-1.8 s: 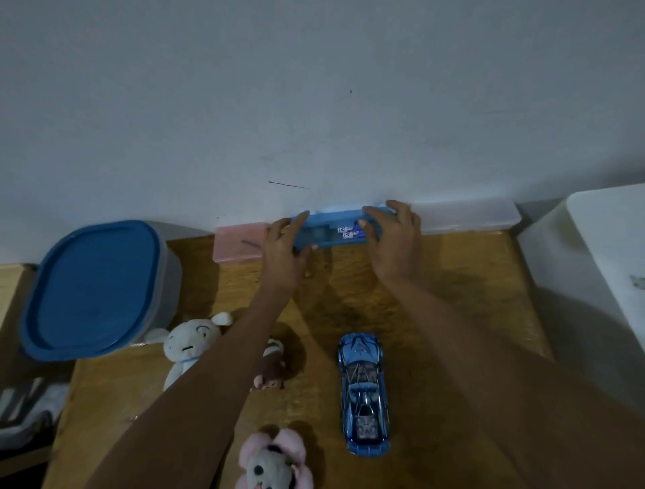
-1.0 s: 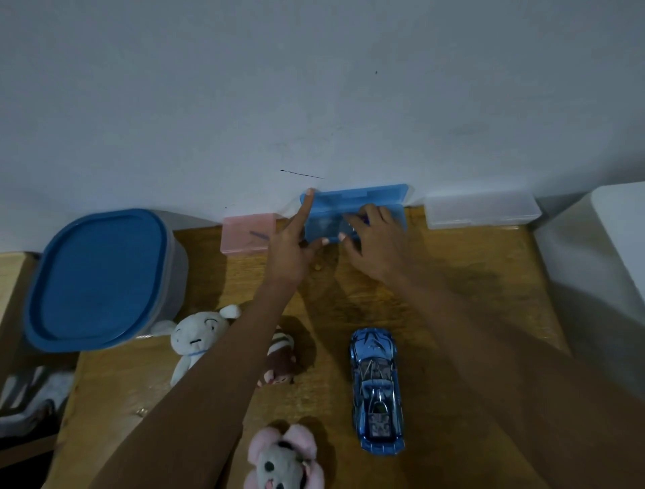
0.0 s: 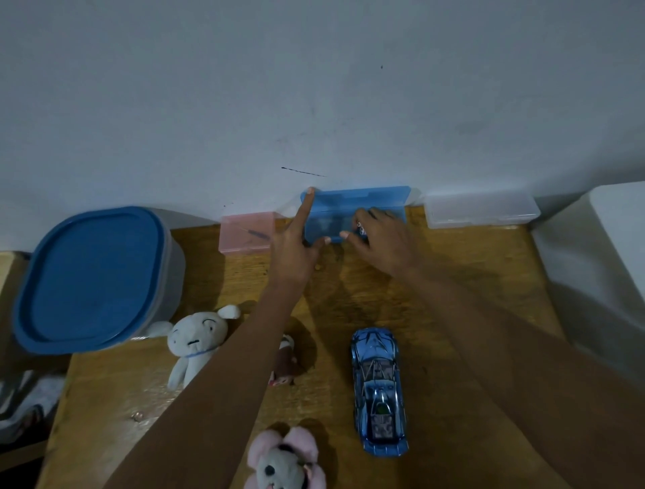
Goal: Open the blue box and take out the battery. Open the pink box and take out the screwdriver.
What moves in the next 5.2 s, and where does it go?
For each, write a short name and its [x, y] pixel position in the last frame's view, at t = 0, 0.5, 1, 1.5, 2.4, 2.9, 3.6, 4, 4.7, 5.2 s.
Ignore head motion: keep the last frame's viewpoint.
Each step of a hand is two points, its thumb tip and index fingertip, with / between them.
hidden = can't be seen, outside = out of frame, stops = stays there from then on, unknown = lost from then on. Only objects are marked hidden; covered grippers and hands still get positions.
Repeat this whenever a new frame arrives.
bunch of three blue-and-white batteries: [361, 229] hidden hidden hidden [388, 263] stops
left hand: [324, 240]/[304, 187] [323, 240]/[304, 190] [323, 239]/[303, 188] [325, 239]/[304, 191] [321, 240]/[300, 199] [324, 236]/[309, 216] [250, 255]/[227, 220] [235, 253]/[226, 225] [236, 253]/[209, 208] [238, 255]/[210, 209]
right hand: [345, 231]/[357, 227] [363, 245]/[373, 242] [369, 253]/[377, 249] [366, 254]/[375, 250] [386, 227]/[389, 219] [378, 226]/[390, 208] [259, 247]/[256, 220] [259, 241]/[256, 224] [258, 218]/[263, 208] [260, 234]/[260, 232]

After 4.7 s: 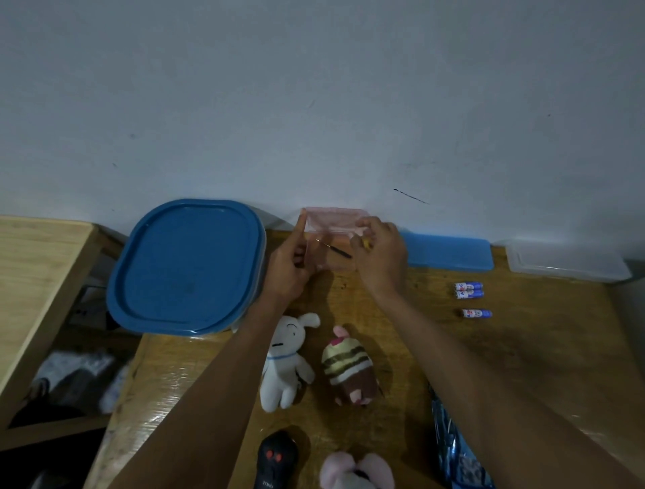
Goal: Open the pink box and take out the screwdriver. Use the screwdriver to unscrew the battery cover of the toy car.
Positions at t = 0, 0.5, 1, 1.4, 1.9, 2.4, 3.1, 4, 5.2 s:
small black screwdriver: [337, 249] [335, 247] [355, 229] [348, 249] [383, 258] [534, 353] [608, 403] outside outside
blue toy car: [455, 449] [455, 449] [455, 449] [455, 449] [455, 449] [455, 449] [478, 435] [542, 430] [537, 458]
left hand: [319, 262]/[302, 215] [320, 264]/[303, 216] [323, 265]/[309, 220] [321, 268]/[318, 239] [346, 285]/[340, 255] [472, 391]/[475, 356] [526, 455]/[467, 365] [573, 404]/[570, 384] [536, 440]/[558, 393]
right hand: [352, 232]/[356, 224] [344, 248]/[344, 246] [362, 241]/[361, 230] [357, 256]/[355, 243] [395, 262]/[388, 256] [534, 358]/[528, 343] [611, 410]/[604, 394] outside outside

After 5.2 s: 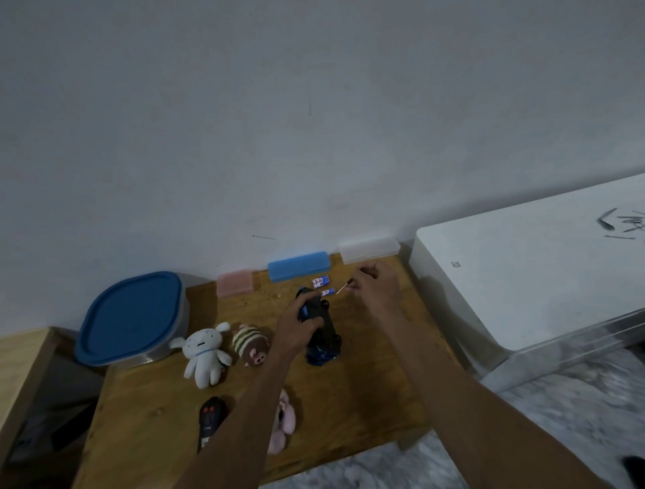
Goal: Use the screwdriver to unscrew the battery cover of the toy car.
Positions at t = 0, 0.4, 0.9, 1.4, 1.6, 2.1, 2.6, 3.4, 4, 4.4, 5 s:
small black screwdriver: [347, 284] [347, 277] [336, 279] [328, 284] [326, 283] [324, 283] [323, 274] [321, 269] [315, 270] [314, 272] [309, 269]
blue toy car: [321, 327] [315, 320] [315, 322] [317, 318] [316, 319] [314, 317] [317, 313] stops
left hand: [321, 320]/[322, 295] [324, 320]/[313, 291] [332, 332]/[313, 296] [328, 330]/[311, 298] [327, 330]/[310, 299] [324, 331]/[310, 298] [325, 326]/[311, 293] [327, 317]/[311, 286] stops
right hand: [354, 274]/[356, 268] [349, 275]/[351, 264] [337, 280]/[342, 273] [332, 282]/[336, 276] [328, 282]/[333, 277] [327, 282]/[332, 277] [325, 278]/[328, 263] [321, 265]/[326, 259] [319, 267]/[323, 253] [321, 269]/[322, 253] [315, 267]/[320, 257]

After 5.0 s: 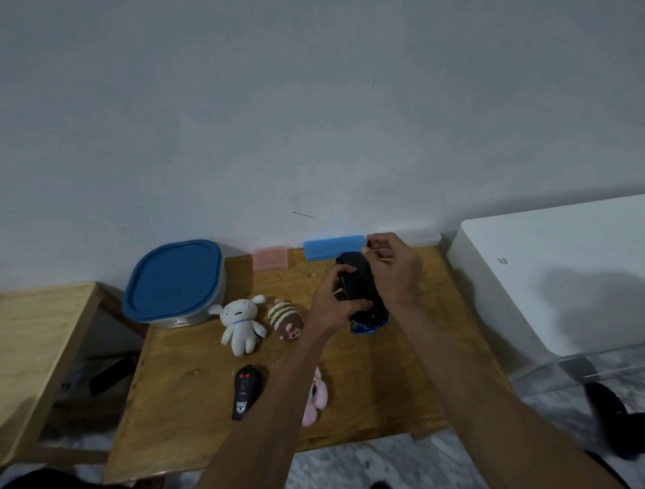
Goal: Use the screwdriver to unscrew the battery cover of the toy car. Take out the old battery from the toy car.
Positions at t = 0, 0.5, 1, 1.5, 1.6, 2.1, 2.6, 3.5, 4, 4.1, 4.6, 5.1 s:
small black screwdriver: [367, 249] [372, 249] [373, 245] [389, 265] [390, 277] [395, 333] [395, 321] [400, 353] stops
blue toy car: [362, 292] [362, 291] [360, 288] [351, 292] [351, 296] [356, 321] [354, 319] [339, 306] [341, 308] [344, 310] [351, 312] [352, 305]
black battery cover: [359, 287] [359, 286] [357, 284] [349, 289] [350, 293] [356, 319] [354, 317] [340, 300] [385, 319] [384, 340] [379, 355] [379, 355]
left hand: [371, 303]/[355, 271] [371, 304]/[355, 271] [368, 302]/[354, 270] [360, 309]/[347, 277] [360, 314]/[347, 282] [362, 340]/[352, 308] [359, 338]/[350, 305] [350, 327]/[335, 284] [349, 331]/[335, 289] [351, 334]/[337, 291] [356, 337]/[344, 292] [362, 332]/[345, 284]
right hand: [365, 248]/[371, 239] [373, 251]/[376, 233] [373, 246]/[380, 233] [390, 269]/[394, 260] [391, 282]/[394, 274] [400, 341]/[394, 337] [391, 325]/[391, 321] [349, 286]/[346, 282] [394, 310]/[393, 307] [387, 330]/[385, 327] [383, 327]/[384, 325] [358, 293]/[360, 293]

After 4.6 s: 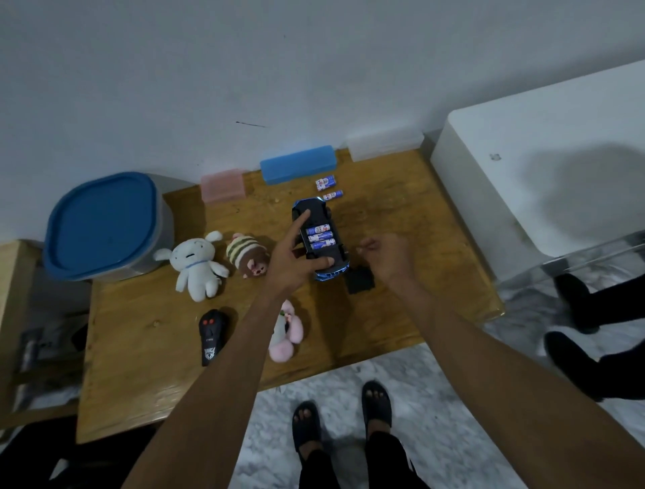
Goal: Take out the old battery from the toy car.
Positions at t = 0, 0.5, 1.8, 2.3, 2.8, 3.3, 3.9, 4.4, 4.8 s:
blue toy car: [321, 238] [320, 230] [312, 236] [315, 234] [317, 228] [314, 218] stops
blue-and-white battery: [321, 237] [319, 229] [304, 233] [314, 221] [325, 208] [337, 193] [344, 215] [343, 217] [345, 212]
blue-and-white battery: [322, 244] [323, 236] [308, 242] [311, 236] [313, 229] [316, 223] stops
left hand: [328, 265]/[310, 216] [333, 260]/[308, 206] [317, 268]/[300, 211] [324, 266]/[307, 207] [330, 259]/[310, 199] [321, 252]/[300, 191] [319, 252]/[297, 192] [322, 252]/[296, 193] [329, 249]/[303, 193]
right hand: [359, 250]/[360, 247] [326, 215]/[329, 215] [312, 230]/[305, 226] [306, 231]/[307, 228] [302, 215]/[312, 220] [319, 191]/[317, 185] [321, 208]/[328, 216] [319, 215]/[324, 219] [318, 205]/[326, 210]

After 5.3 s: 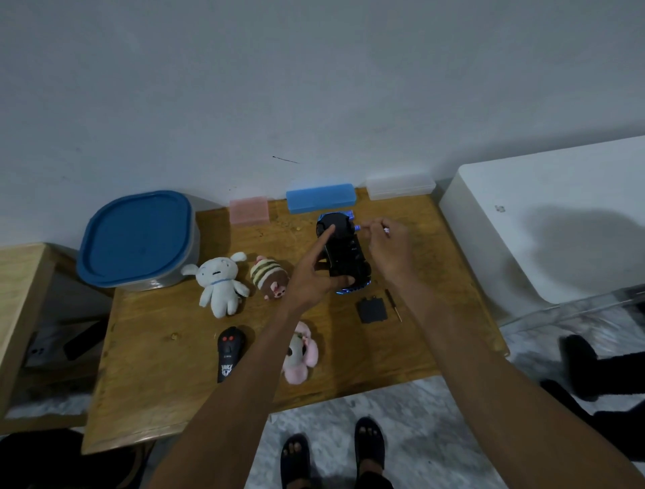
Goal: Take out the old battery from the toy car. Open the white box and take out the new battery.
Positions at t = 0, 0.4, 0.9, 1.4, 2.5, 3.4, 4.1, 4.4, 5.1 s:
blue toy car: [344, 252] [333, 264] [335, 273] [327, 259] stops
blue-and-white battery: [386, 230] [384, 249] [393, 250] [434, 203] [427, 182] hidden hidden hidden hidden
left hand: [351, 281]/[334, 227] [336, 292]/[323, 242] [340, 293]/[323, 245] [391, 204]/[376, 186] [386, 195]/[371, 168] [382, 197]/[371, 163] [382, 197]/[372, 163] [382, 198]/[368, 166] [387, 193]/[381, 182]
right hand: [376, 222]/[362, 222] [369, 238]/[366, 244] [380, 240]/[374, 247] [421, 190]/[426, 188] [413, 172]/[422, 162] [390, 176]/[394, 182] [395, 178]/[403, 173] [408, 179]/[411, 169] [411, 186]/[417, 181]

